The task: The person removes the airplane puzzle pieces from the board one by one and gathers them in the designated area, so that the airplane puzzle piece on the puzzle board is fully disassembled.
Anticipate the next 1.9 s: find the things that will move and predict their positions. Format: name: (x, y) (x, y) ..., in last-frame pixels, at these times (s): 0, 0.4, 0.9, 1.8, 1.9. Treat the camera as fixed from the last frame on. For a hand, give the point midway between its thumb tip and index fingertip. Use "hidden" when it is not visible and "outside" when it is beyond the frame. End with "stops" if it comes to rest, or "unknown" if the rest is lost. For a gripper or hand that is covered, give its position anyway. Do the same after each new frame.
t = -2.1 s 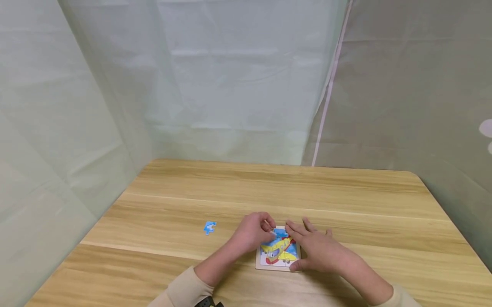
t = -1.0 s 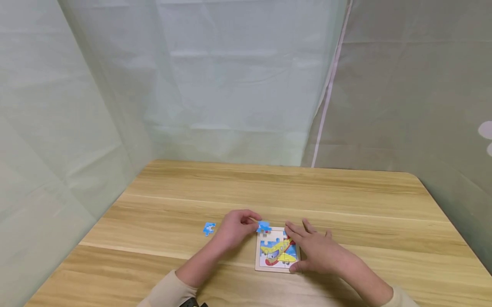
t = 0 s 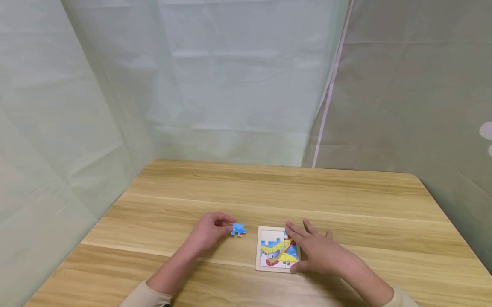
blue puzzle piece with red spot: (238, 229) (232, 230) stops
left hand: (226, 228) (219, 229) (216, 230) (220, 219) (222, 220)

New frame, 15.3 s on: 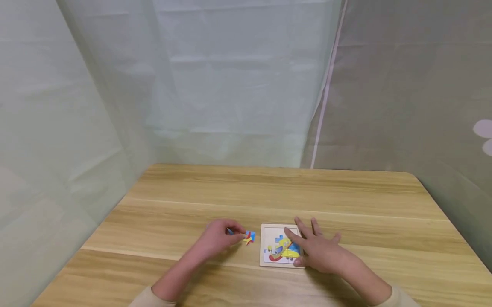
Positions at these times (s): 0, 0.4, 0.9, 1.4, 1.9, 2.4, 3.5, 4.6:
puzzle piece with yellow airplane body: (281, 245) (281, 245) (281, 245) (281, 244) (281, 243) (281, 243) (265, 242) (233, 246)
left hand: (236, 237) (249, 239) (269, 243) (271, 245) (271, 245) (270, 240) (255, 237) (224, 243)

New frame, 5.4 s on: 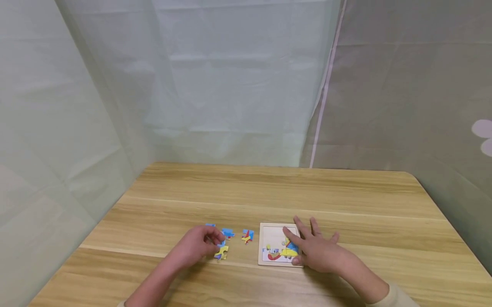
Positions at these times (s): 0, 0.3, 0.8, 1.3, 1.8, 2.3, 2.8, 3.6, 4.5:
left hand: (212, 248) (214, 244) (224, 243) (237, 242) (261, 242) (277, 244) (280, 245) (278, 243) (271, 238)

